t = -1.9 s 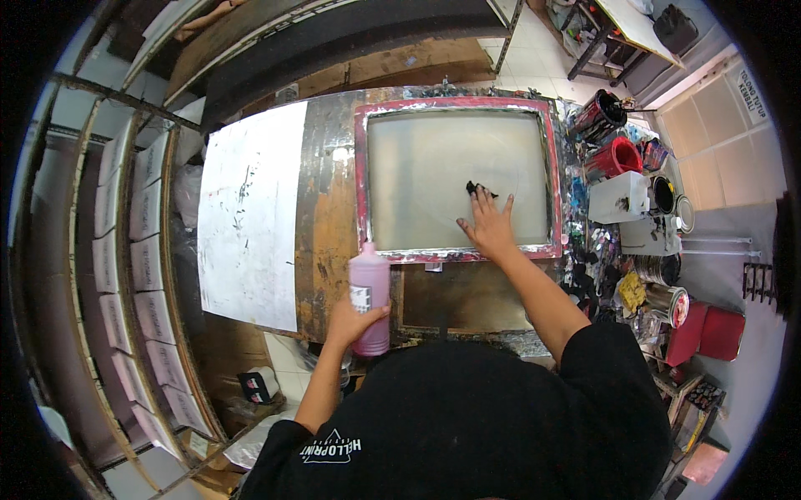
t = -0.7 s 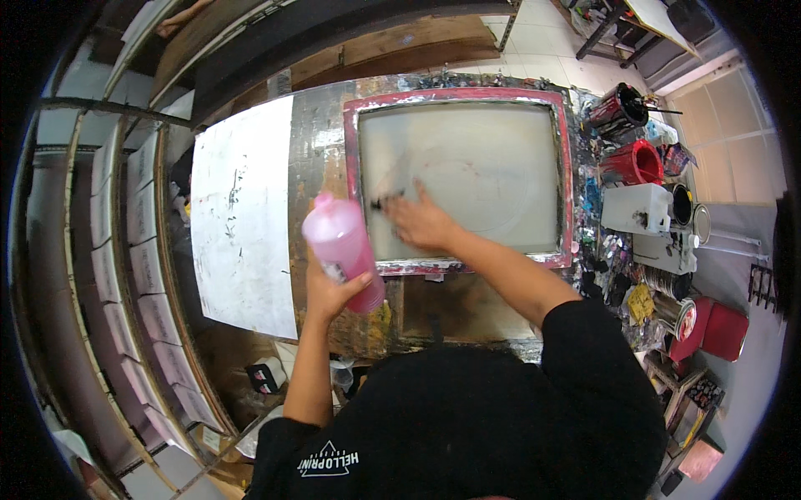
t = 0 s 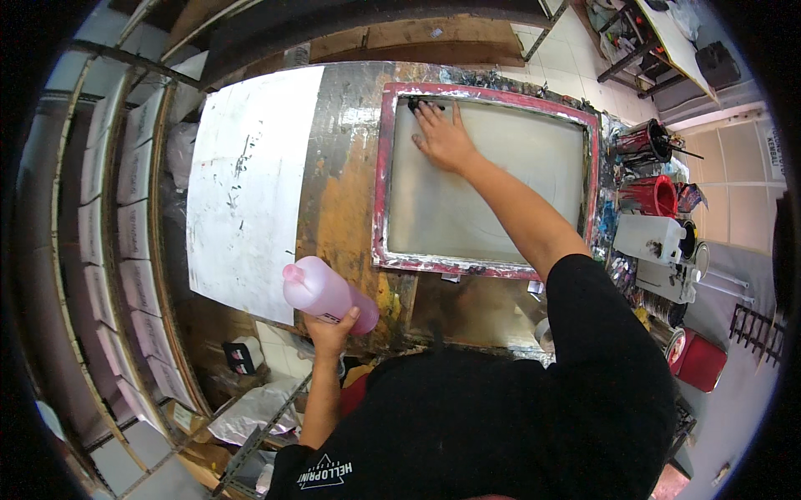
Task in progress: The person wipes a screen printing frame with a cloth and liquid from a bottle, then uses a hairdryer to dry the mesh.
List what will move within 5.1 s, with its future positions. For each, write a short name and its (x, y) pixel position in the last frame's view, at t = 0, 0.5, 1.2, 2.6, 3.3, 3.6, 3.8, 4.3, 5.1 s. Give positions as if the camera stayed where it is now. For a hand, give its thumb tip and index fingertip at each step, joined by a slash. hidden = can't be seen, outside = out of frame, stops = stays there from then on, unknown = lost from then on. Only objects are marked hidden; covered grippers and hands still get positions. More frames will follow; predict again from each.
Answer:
plastic bottle of pink liquid: (328, 295) (333, 289) (377, 272) (380, 253) (406, 261) (435, 258) (455, 261) (434, 252) (367, 293)
small black cloth: (421, 105) (458, 115) (502, 117) (542, 135) (515, 126) (573, 134) (561, 218) (526, 236) (548, 216)
left hand: (355, 309)/(326, 288) (356, 300)/(323, 283) (387, 297)/(361, 266) (387, 280)/(357, 236) (410, 287)/(383, 245) (434, 286)/(413, 243) (450, 286)/(433, 246) (433, 263)/(408, 234) (377, 314)/(354, 276)
right hand: (416, 146)/(415, 119) (433, 141)/(455, 117) (468, 130)/(496, 119) (500, 147)/(529, 137) (487, 145)/(510, 124) (550, 150)/(569, 138) (532, 232)/(558, 222) (506, 254)/(525, 241) (494, 234)/(529, 219)

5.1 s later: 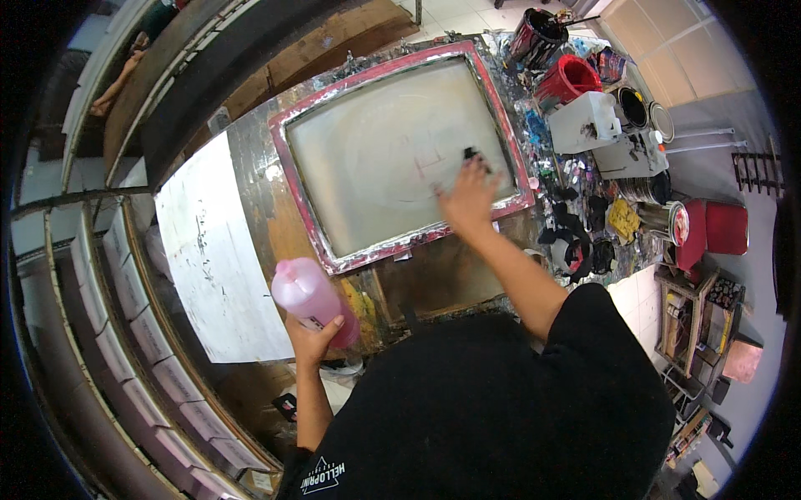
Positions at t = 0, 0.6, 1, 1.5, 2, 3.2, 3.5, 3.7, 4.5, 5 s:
plastic bottle of pink liquid: (314, 302) (275, 311) (266, 317) stops
small black cloth: (473, 156) (367, 234) (417, 207) (494, 184) (420, 213) (428, 197) (409, 205) (444, 181) (395, 212) (474, 170)
left hand: (340, 317)/(312, 293) (299, 307)/(271, 301) (295, 309)/(267, 304) (291, 302)/(275, 303) (300, 315)/(288, 320) (356, 271)/(319, 251) stops
right hand: (428, 198)/(456, 168) (358, 271)/(372, 238) (387, 235)/(422, 213) (461, 198)/(489, 190) (402, 239)/(423, 222) (412, 228)/(433, 199) (402, 239)/(417, 205) (423, 212)/(446, 183) (398, 240)/(409, 207) (450, 200)/(473, 174)

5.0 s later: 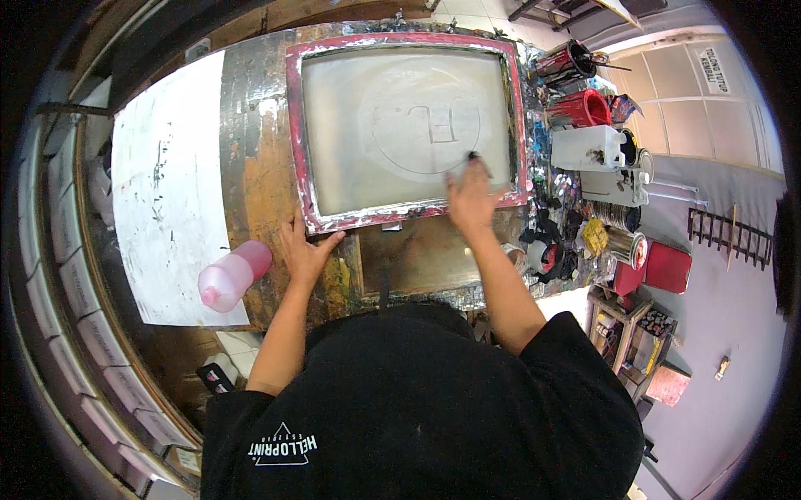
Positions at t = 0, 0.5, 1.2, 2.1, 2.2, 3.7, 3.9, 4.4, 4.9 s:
small black cloth: (474, 159) (400, 178) (382, 89) (481, 156) (387, 185) (407, 78) (485, 61) (393, 50) (369, 209)
left hand: (340, 235)/(298, 205) (338, 236)/(298, 207) (343, 236)/(301, 205) (341, 241)/(298, 205) (339, 241)/(296, 207) (278, 127)/(278, 140) (276, 135)/(278, 148) (267, 157)/(269, 171) (268, 170)/(273, 177)
right hand: (444, 181)/(471, 162) (392, 209)/(411, 177) (364, 123)/(375, 93) (437, 182)/(459, 160) (373, 227)/(385, 192) (399, 107)/(414, 79) (460, 75)/(481, 62) (357, 82)/(388, 54) (377, 257)/(367, 221)

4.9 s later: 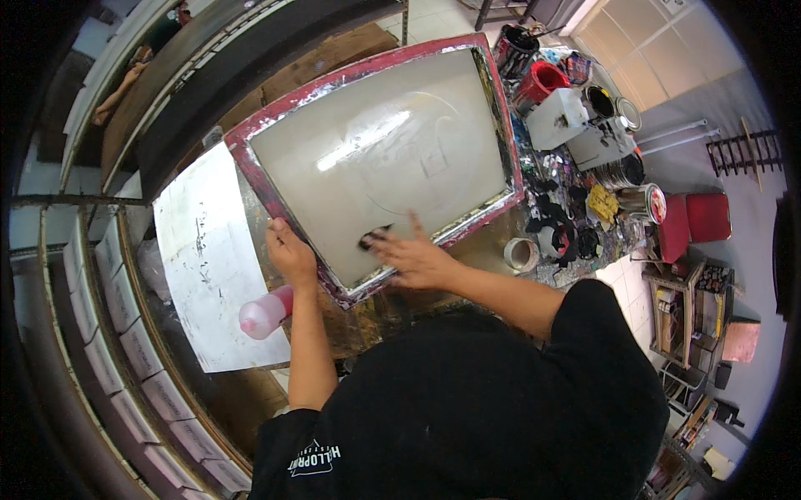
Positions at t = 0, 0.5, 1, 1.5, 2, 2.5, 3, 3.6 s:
red and yellow screen printing frame: (384, 166) (409, 155) (408, 134) (409, 165) (388, 116) (382, 142) (445, 223) (437, 216)
small black cloth: (373, 237) (483, 183) (515, 189) (592, 183) (423, 145) (402, 173) (587, 219) (517, 212)
left hand: (278, 220)/(286, 226) (279, 225)/(291, 229) (256, 244)/(238, 225) (313, 275)/(249, 251) (298, 258)/(232, 249) (324, 277)/(251, 268) (391, 329)/(378, 318) (423, 309)/(446, 302)
right hand: (389, 278)/(373, 248) (465, 194)/(485, 182) (516, 191)/(518, 184) (589, 190)/(595, 180) (421, 149)/(418, 142) (417, 175)/(408, 174) (594, 225)/(593, 216) (530, 221)/(520, 208)

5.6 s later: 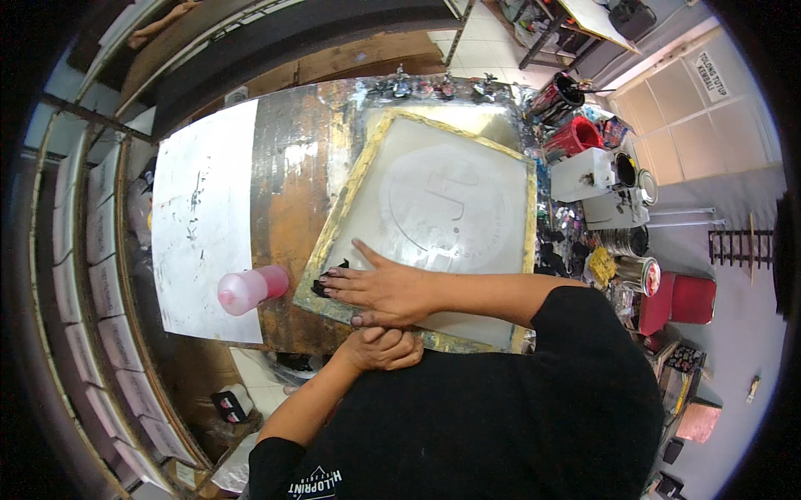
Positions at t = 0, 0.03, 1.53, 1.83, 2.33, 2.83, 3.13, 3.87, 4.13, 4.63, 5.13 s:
red and yellow screen printing frame: (432, 225) (433, 224) (437, 238) (436, 236) (431, 235) (423, 238) (425, 236) (421, 233) (432, 235) (495, 207) (492, 215)
small black cloth: (328, 281) (330, 280) (472, 270) (467, 229) (397, 289) (362, 221) (377, 192) (447, 131) (525, 204) (587, 281) (631, 283)
left hand: (410, 344)/(415, 346) (410, 344)/(415, 345) (416, 332)/(417, 339) (413, 334)/(414, 340) (418, 336)/(416, 344) (420, 339)/(418, 347) (428, 340)/(422, 347) (427, 340)/(424, 343) (434, 338)/(436, 339) (476, 281)/(469, 251) (447, 242)/(448, 191)
right hand: (359, 306)/(332, 276) (363, 306)/(334, 276) (481, 320)/(474, 278) (466, 270)/(460, 239) (434, 306)/(409, 279) (385, 255)/(369, 227) (379, 241)/(367, 210) (443, 138)/(443, 133) (528, 218)/(522, 205) (611, 293)/(601, 278) (630, 299)/(637, 284)

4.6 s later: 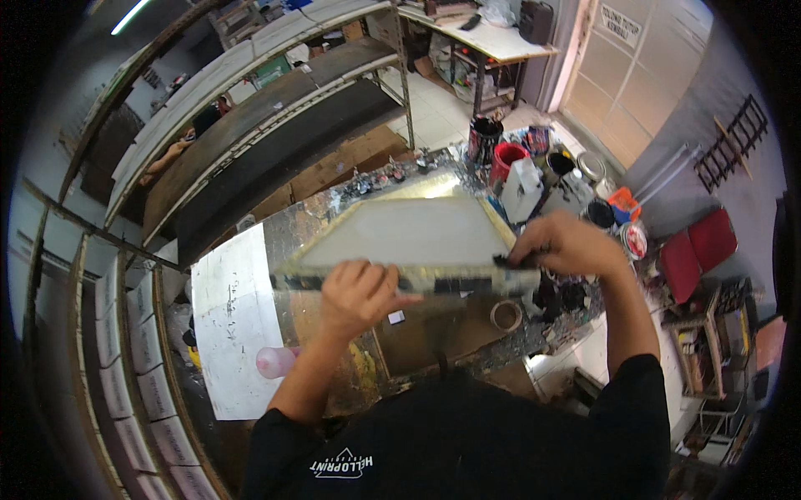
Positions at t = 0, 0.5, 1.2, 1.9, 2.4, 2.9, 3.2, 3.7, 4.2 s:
red and yellow screen printing frame: (403, 237) (402, 243) (379, 245) (353, 228) (388, 223) (416, 262) (418, 270) (409, 277) (410, 276)
small black cloth: (509, 261) (579, 249) (425, 308) (412, 308) (404, 308) (527, 290) (521, 287) (518, 292) (449, 321)
left hand: (414, 291)/(393, 270) (381, 270)/(364, 238) (364, 246)/(347, 219) (381, 227)/(367, 198) (384, 253)/(362, 228) (405, 342)/(412, 337) (415, 349)/(428, 342) (404, 358)/(404, 356) (411, 361)/(403, 351)
right hand: (538, 260)/(521, 253) (585, 262)/(585, 246) (437, 309)/(428, 300) (350, 271)/(345, 270) (407, 307)/(397, 303) (530, 298)/(520, 289) (531, 290)/(520, 284) (529, 295)/(518, 289) (467, 327)/(452, 321)

